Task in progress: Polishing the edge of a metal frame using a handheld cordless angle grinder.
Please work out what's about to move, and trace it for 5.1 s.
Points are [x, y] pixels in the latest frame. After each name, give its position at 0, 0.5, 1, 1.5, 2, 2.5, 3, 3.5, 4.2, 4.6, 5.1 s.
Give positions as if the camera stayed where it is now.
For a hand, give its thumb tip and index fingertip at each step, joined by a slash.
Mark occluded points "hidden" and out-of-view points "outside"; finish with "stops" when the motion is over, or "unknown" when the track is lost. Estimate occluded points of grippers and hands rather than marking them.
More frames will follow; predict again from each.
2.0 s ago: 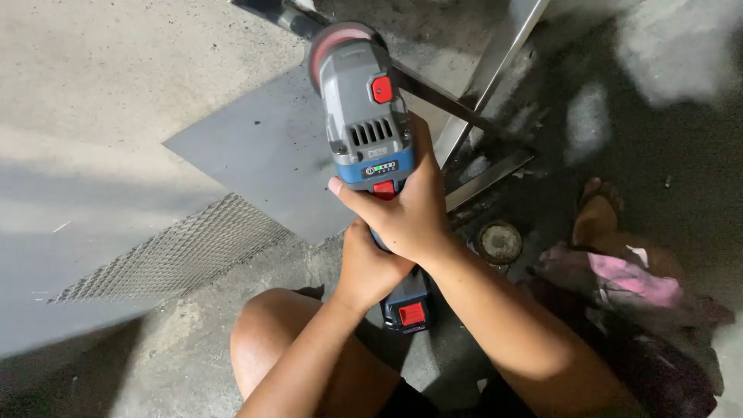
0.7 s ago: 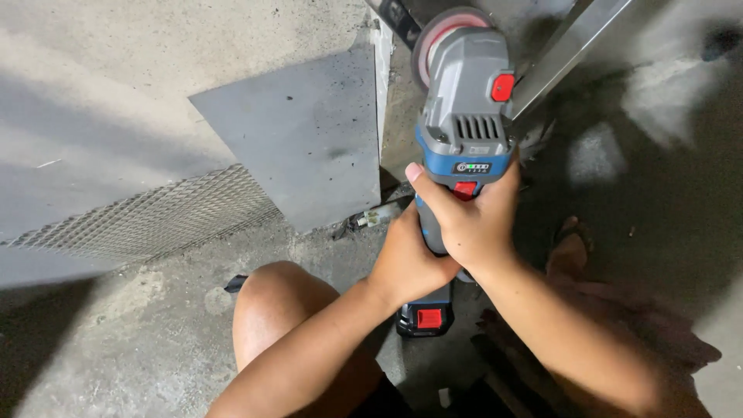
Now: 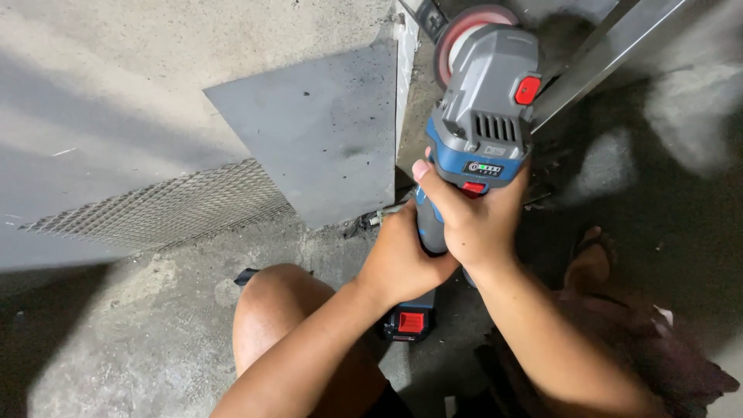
blue and grey cordless angle grinder: [474, 167] [467, 172] [455, 169] [461, 172] [449, 164] [443, 166] [457, 172] [457, 164] [457, 162] [460, 167] [448, 162]
left hand: [462, 244]/[440, 227] [454, 238]/[438, 224] [454, 226]/[436, 225] [449, 231]/[428, 231] [449, 223]/[425, 224] [442, 239]/[434, 208] [446, 231]/[426, 231] [447, 228]/[426, 223] [448, 230]/[429, 217] [448, 239]/[426, 215] [447, 227]/[426, 209]
right hand: [415, 163]/[444, 142] [412, 165]/[452, 131] [407, 164]/[451, 116] [413, 167]/[445, 136] [401, 158]/[458, 104] [399, 166]/[457, 100] [401, 162]/[438, 129] [406, 158]/[435, 122] [396, 161]/[442, 115] [396, 158]/[427, 130] [392, 158]/[445, 104]

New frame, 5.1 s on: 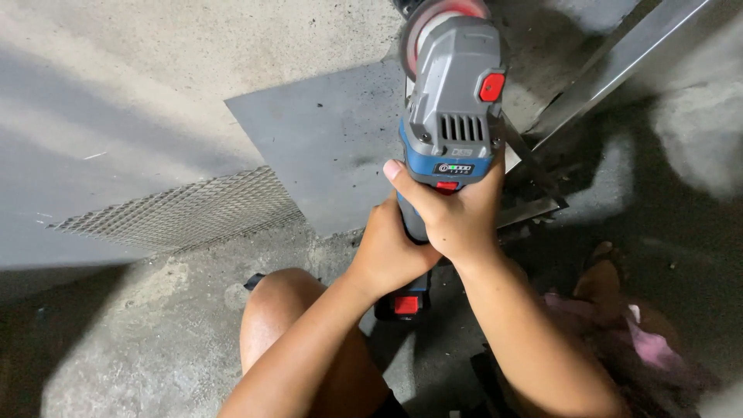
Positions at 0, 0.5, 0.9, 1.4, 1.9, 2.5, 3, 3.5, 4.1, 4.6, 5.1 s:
right hand: [393, 162]/[443, 113] [396, 168]/[434, 129] [397, 169]/[437, 135] [387, 166]/[428, 115] [402, 167]/[446, 112] [389, 169]/[439, 116] [392, 158]/[432, 117] [387, 160]/[422, 121] [381, 163]/[417, 123] [385, 159]/[428, 119] [387, 158]/[425, 121]

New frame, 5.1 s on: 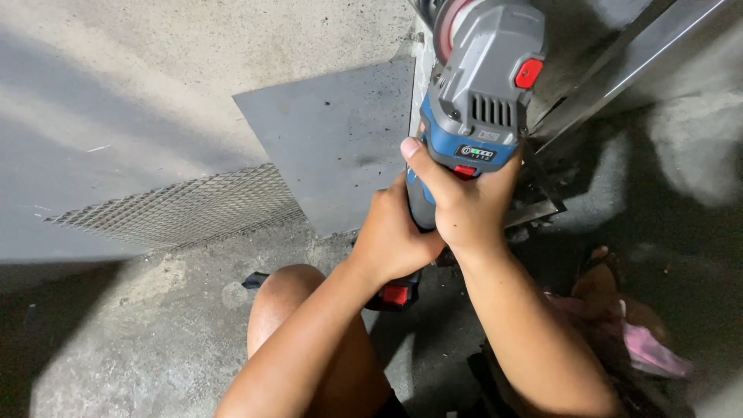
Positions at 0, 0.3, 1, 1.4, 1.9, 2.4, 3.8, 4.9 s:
left hand: [441, 222]/[431, 198] [441, 223]/[431, 199] [442, 221]/[435, 213] [439, 225]/[431, 212] [446, 233]/[433, 197] [448, 223]/[440, 213] [446, 223]/[439, 207] [446, 220]/[442, 204]
right hand: [401, 145]/[441, 108] [404, 143]/[442, 114] [397, 158]/[437, 113] [393, 155]/[437, 108] [409, 159]/[451, 108] [406, 152]/[438, 129] stops

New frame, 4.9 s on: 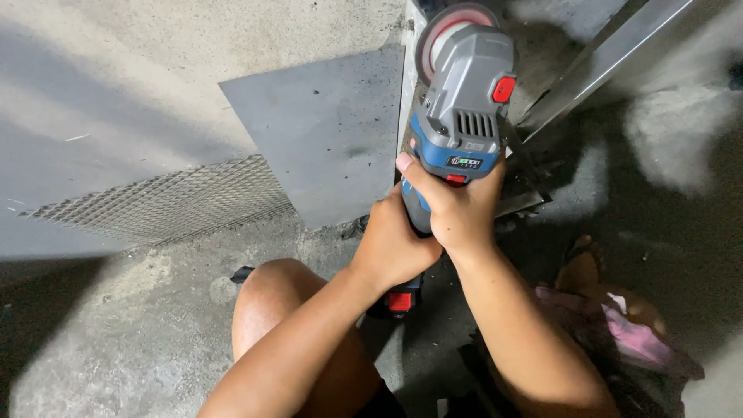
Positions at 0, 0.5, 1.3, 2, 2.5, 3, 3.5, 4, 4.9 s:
blue and grey cordless angle grinder: [456, 161] [452, 164] [457, 157] [456, 161] [450, 154] [448, 150] [456, 145] [457, 145] [463, 153]
left hand: [434, 222]/[430, 206] [430, 228]/[425, 213] [433, 231]/[424, 205] [421, 233]/[414, 214] [428, 228]/[417, 208] [432, 221]/[418, 200] [435, 214]/[424, 195] [433, 220]/[421, 198] [424, 225]/[417, 206]
right hand: [397, 155]/[426, 132] [398, 157]/[425, 135] [396, 150]/[427, 129] [391, 154]/[440, 123] [380, 147]/[419, 119] [379, 144]/[419, 109] [392, 136]/[434, 103] [390, 134]/[433, 108] [396, 136]/[443, 116]

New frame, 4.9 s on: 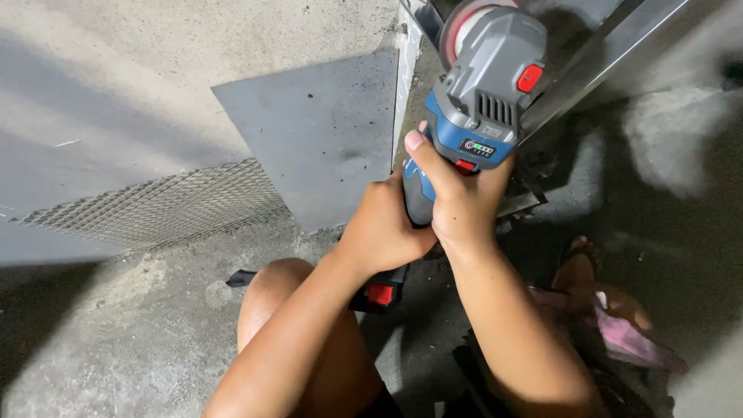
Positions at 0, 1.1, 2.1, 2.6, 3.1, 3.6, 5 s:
blue and grey cordless angle grinder: [467, 147] [467, 149] [473, 154] [473, 156] [466, 150] [464, 155] [457, 161]
left hand: [426, 220]/[419, 202] [443, 222]/[428, 211] [450, 228]/[437, 217] [446, 232]/[436, 216] [450, 222]/[434, 211] [450, 223]/[436, 212] [449, 225]/[441, 215]
right hand: [400, 130]/[448, 110] [398, 139]/[434, 121] [401, 150]/[431, 136] [412, 152]/[439, 143] [399, 147]/[429, 131] [400, 151]/[433, 135] [394, 158]/[428, 139]

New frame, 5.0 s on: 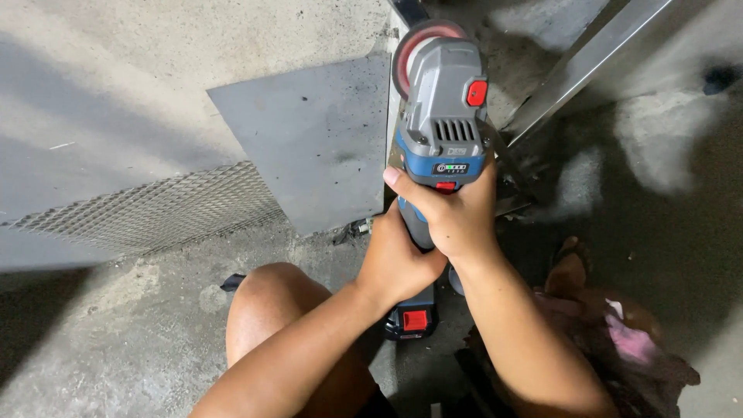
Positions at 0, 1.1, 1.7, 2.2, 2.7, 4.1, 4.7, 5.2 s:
blue and grey cordless angle grinder: [443, 168] [445, 161] [442, 167] [442, 170] [447, 172] [455, 162] [459, 158] [452, 160]
left hand: [438, 231]/[430, 221] [442, 235]/[427, 198] [437, 228]/[431, 214] [436, 230]/[430, 217] [439, 238]/[429, 221] [424, 236]/[415, 217] [427, 231]/[417, 212] [424, 227]/[418, 213]
right hand: [381, 167]/[413, 148] [379, 165]/[420, 117] [386, 171]/[417, 139] [388, 173]/[422, 143] [389, 170]/[418, 149] [393, 152]/[423, 138] [392, 146]/[426, 135] [382, 154]/[414, 138]

